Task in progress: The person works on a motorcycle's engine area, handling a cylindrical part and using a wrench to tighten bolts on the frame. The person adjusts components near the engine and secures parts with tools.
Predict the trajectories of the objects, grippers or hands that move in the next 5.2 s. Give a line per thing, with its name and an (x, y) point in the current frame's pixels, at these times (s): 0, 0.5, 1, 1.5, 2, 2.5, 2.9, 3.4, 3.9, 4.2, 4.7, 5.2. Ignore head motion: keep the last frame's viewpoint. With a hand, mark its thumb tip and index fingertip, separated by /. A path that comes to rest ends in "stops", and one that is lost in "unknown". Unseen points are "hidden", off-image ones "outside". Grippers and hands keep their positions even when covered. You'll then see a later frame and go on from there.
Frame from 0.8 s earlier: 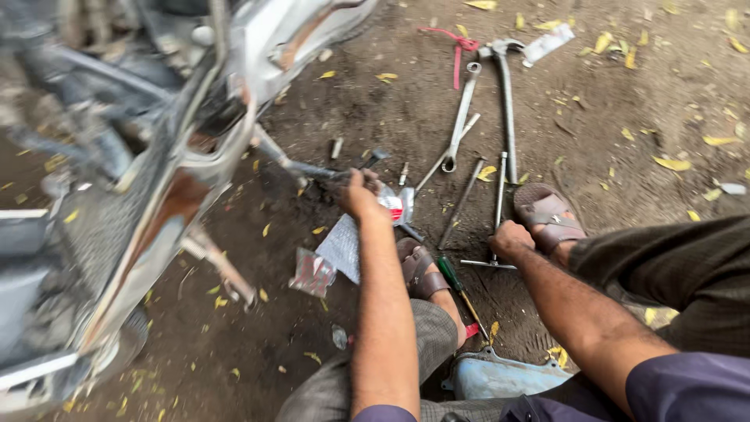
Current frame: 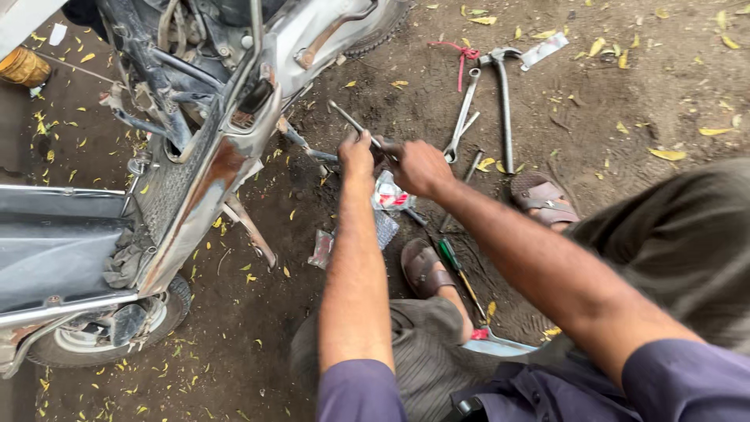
metal T-handle socket wrench: (366, 135) (351, 125) (372, 122) (361, 133) (360, 129) (355, 144) (364, 134) (372, 130) (371, 125) (370, 130) (356, 128) (367, 130)
left hand: (369, 134)/(375, 132) (357, 133)/(347, 119) (378, 125)/(391, 127) (370, 124)/(378, 127) (364, 121)/(371, 125) (355, 126)/(361, 120) (359, 121)/(365, 116) (360, 116)/(366, 112) (359, 117)/(367, 111) (362, 118)/(371, 113) (358, 112)/(368, 110) (363, 126)/(378, 135)
right hand: (395, 164)/(383, 150) (373, 153)/(378, 151) (408, 117)/(411, 119) (397, 145)/(389, 153) (416, 165)/(394, 152) (391, 152)/(395, 163) (390, 169)/(399, 165) (410, 139)/(411, 158) (416, 135)/(414, 150) (394, 143)/(407, 142) (400, 140)/(367, 130) (411, 151)/(414, 137)

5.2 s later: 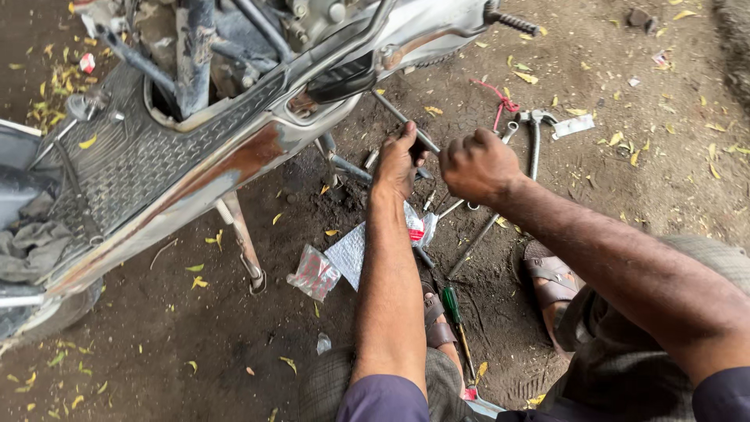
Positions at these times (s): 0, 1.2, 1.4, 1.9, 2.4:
metal T-handle socket wrench: (414, 129) (458, 116) stops
left hand: (409, 123)/(424, 139) (457, 110)/(468, 121) (457, 106)/(471, 114) (477, 117)/(490, 131) (469, 111)/(478, 121)
right hand: (457, 170)/(465, 156) (490, 152)/(508, 150) (487, 147)/(501, 143) (541, 138)/(540, 129) (520, 163)/(525, 132)

